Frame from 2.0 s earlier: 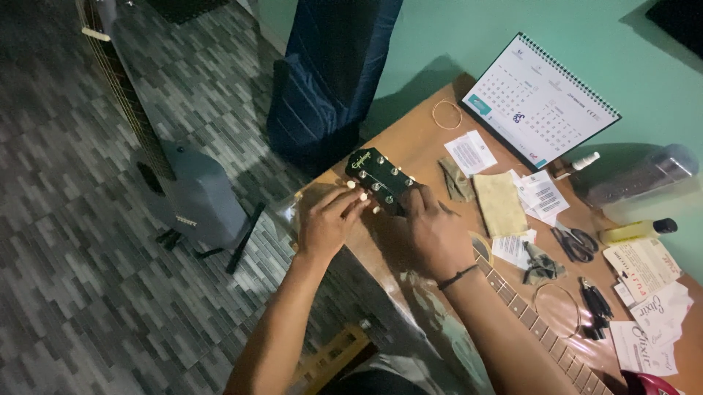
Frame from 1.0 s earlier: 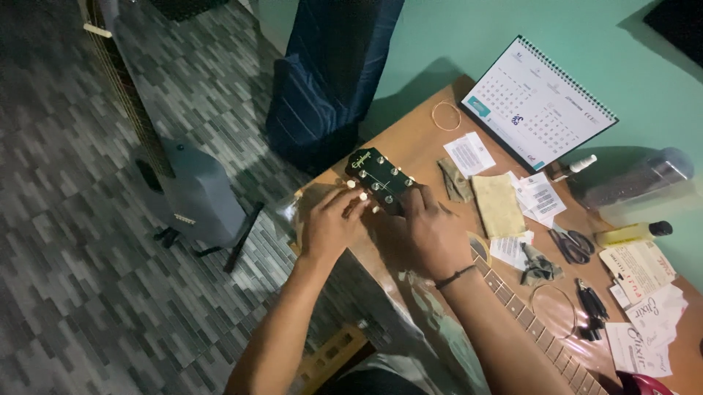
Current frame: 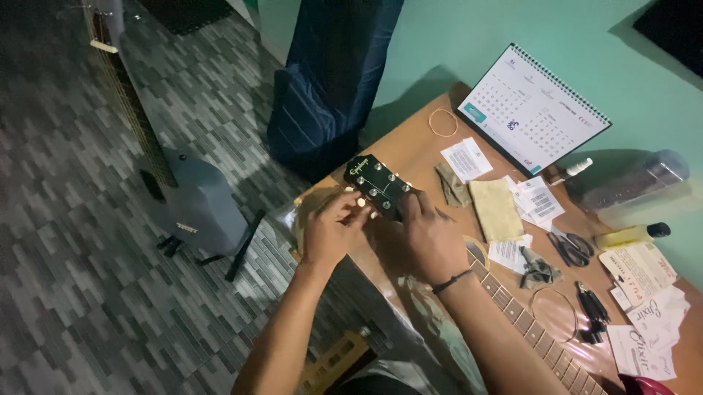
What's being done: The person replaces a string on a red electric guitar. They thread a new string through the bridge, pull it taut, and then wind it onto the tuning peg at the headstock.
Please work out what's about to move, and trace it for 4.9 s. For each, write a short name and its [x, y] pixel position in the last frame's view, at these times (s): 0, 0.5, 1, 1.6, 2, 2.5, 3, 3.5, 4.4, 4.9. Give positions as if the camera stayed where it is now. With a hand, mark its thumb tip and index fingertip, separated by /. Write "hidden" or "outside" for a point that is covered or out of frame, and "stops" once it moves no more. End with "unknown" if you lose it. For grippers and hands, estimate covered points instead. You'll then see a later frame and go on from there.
left hand: [366, 206]/[357, 202] [367, 207]/[361, 199] [367, 205]/[358, 203] [368, 207]/[359, 198] [359, 195]/[361, 208] [361, 198]/[364, 211] [361, 203]/[358, 197] [363, 200]/[362, 216] [364, 199]/[358, 211] [367, 207]/[361, 199]

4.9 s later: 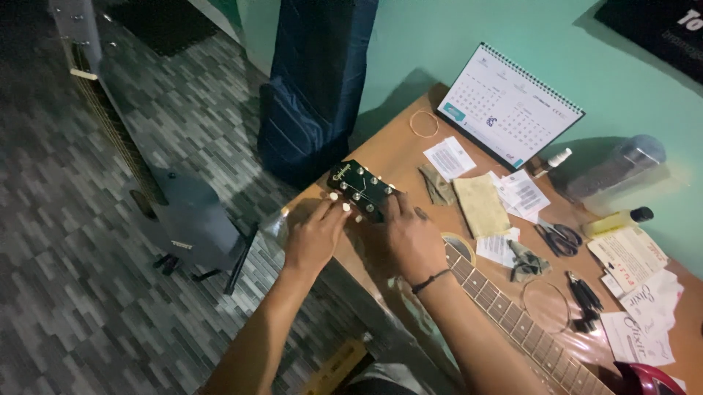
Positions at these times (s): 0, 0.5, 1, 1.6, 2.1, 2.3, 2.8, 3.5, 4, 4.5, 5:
cream tuning peg knob: [346, 206] [346, 207] [349, 209] [352, 210] [352, 216] [351, 214] [348, 212] [411, 243] hidden hidden hidden
metal guitar string: [515, 327] [513, 329] [520, 328] [528, 341] [530, 338] [530, 337] [531, 336] [490, 322] stops
left hand: [351, 213]/[344, 205] [349, 207]/[343, 214] [345, 206]/[352, 219] [350, 208]/[340, 210] [350, 215]/[343, 218] [348, 208]/[347, 219] [344, 207]/[347, 214] [561, 392]/[572, 362] outside outside outside
right hand: [394, 215]/[393, 205] [403, 230]/[406, 227] [442, 255]/[444, 254] [461, 279]/[469, 277] [467, 274]/[466, 273] [464, 277]/[466, 279] [468, 277]/[473, 275] outside/[584, 386] outside outside outside

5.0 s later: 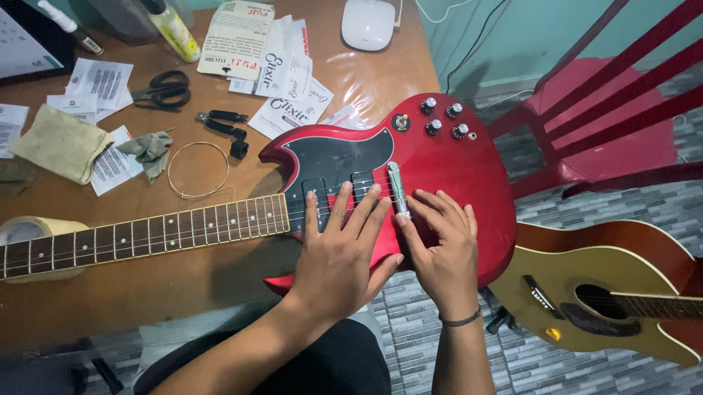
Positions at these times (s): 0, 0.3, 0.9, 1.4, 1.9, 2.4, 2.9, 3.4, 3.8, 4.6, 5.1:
metal guitar string: [163, 238] [163, 238] [163, 238] [163, 238] [163, 238] [163, 238] [163, 238] [163, 238] [163, 238] [163, 238] [67, 251]
left hand: [400, 256]/[389, 199] [397, 257]/[375, 202] [387, 261]/[363, 204] [394, 259]/[372, 204] [394, 257]/[378, 201] [392, 248]/[386, 193] [390, 249]/[384, 192] [390, 257]/[385, 202] [349, 265]/[331, 209] outside outside
right hand: [400, 221]/[405, 199] [399, 223]/[404, 202] [399, 227]/[406, 207] [395, 218]/[404, 201] [395, 213]/[399, 196] [391, 205]/[396, 179] [392, 214]/[401, 193] [390, 224]/[402, 206] [394, 226]/[404, 201] [62, 298]/[48, 284] outside

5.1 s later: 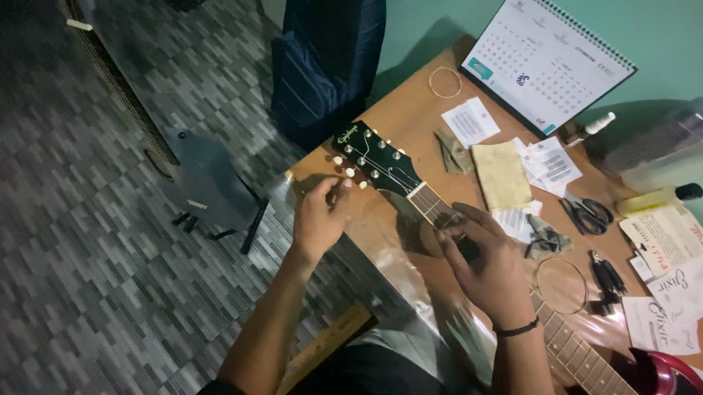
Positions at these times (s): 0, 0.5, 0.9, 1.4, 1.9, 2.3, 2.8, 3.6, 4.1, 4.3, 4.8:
metal guitar string: [512, 283] [510, 283] [509, 282] [490, 274] [496, 276] [498, 280] [499, 278] [498, 279] [501, 284] stops
left hand: [348, 183]/[349, 186] [348, 170]/[357, 184] [344, 167]/[353, 184] [340, 167]/[350, 181] [358, 172]/[367, 150] [358, 169]/[370, 150] [365, 165]/[373, 157] [368, 166]/[369, 161] [368, 162]/[370, 158] [377, 162]/[371, 159] [376, 163]/[369, 158]
right hand: [439, 234]/[442, 235] [442, 227]/[445, 226] [429, 196]/[431, 193] [365, 160]/[362, 154] [374, 186]/[374, 169] [385, 157]/[376, 155] [377, 172]/[378, 159] [390, 192]/[401, 178] [403, 196]/[404, 181] [401, 197]/[403, 182] [400, 196]/[405, 177]

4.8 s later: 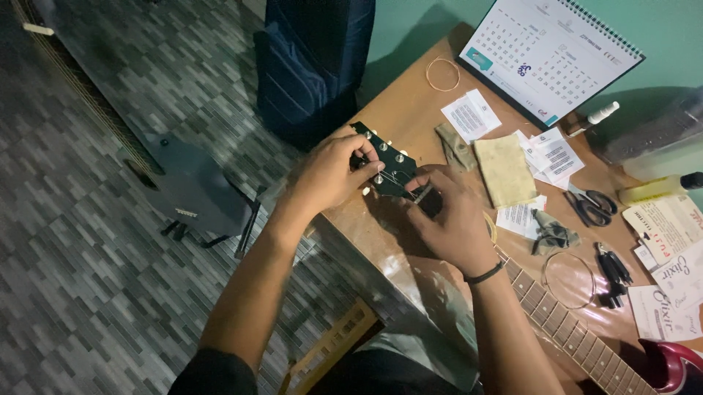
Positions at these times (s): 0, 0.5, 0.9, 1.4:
right hand: [407, 204]/[410, 182] [404, 199]/[407, 183] [385, 201]/[389, 188] [389, 203]/[392, 191]

